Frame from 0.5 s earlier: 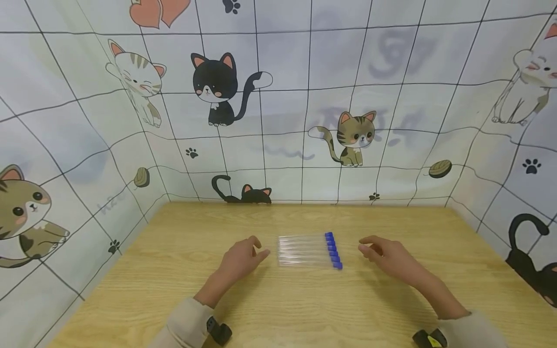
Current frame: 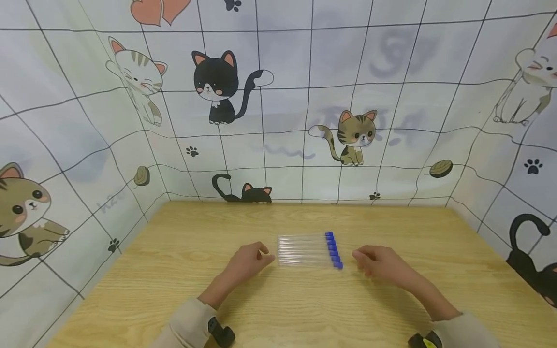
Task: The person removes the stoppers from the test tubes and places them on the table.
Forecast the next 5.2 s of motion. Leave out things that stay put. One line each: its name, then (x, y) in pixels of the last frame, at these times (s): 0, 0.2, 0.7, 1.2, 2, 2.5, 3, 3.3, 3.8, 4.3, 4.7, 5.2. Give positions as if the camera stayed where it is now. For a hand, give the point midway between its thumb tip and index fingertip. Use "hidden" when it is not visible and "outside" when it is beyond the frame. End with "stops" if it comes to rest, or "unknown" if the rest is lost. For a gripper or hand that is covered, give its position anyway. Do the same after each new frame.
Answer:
left hand: (274, 256) (276, 257) (277, 259) (279, 261) (280, 265) (279, 263) (280, 263) (281, 263) (278, 265) (278, 264) (285, 262) (284, 256)
right hand: (357, 256) (354, 260) (349, 260) (346, 261) (347, 267) (347, 267) (344, 269) (343, 269) (340, 270) (342, 271) (347, 264) (343, 256)

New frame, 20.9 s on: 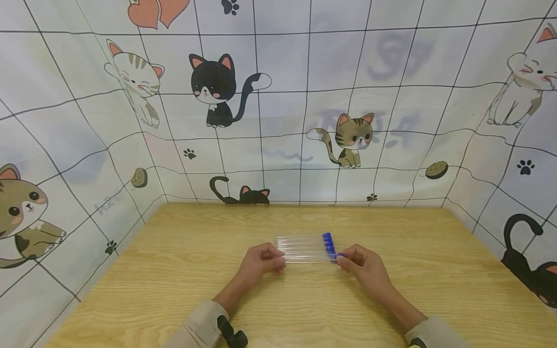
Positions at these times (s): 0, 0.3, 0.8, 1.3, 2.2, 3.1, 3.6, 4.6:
clear test tube: (310, 255) (310, 255) (309, 256) (310, 256) (309, 258) (309, 264) (310, 263) (309, 269)
blue stopper: (340, 255) (341, 255) (340, 256) (340, 258) (340, 260) (339, 263) (341, 261) (350, 264)
left hand: (287, 259) (287, 260) (287, 260) (288, 261) (287, 260) (288, 267) (288, 266) (287, 271)

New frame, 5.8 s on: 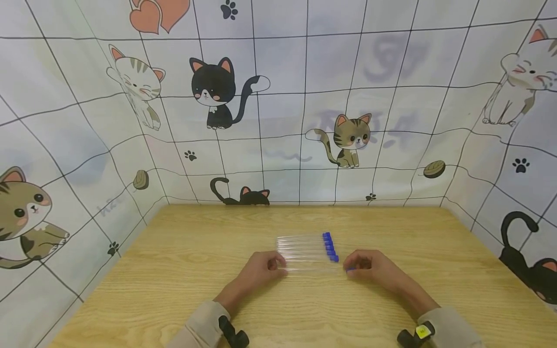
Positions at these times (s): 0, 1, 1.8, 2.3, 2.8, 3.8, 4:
left hand: (290, 269) (277, 256) (279, 259) (283, 255) (286, 255) (290, 256) (291, 256)
right hand: (350, 269) (345, 259) (344, 260) (348, 255) (351, 255) (344, 259) (344, 258)

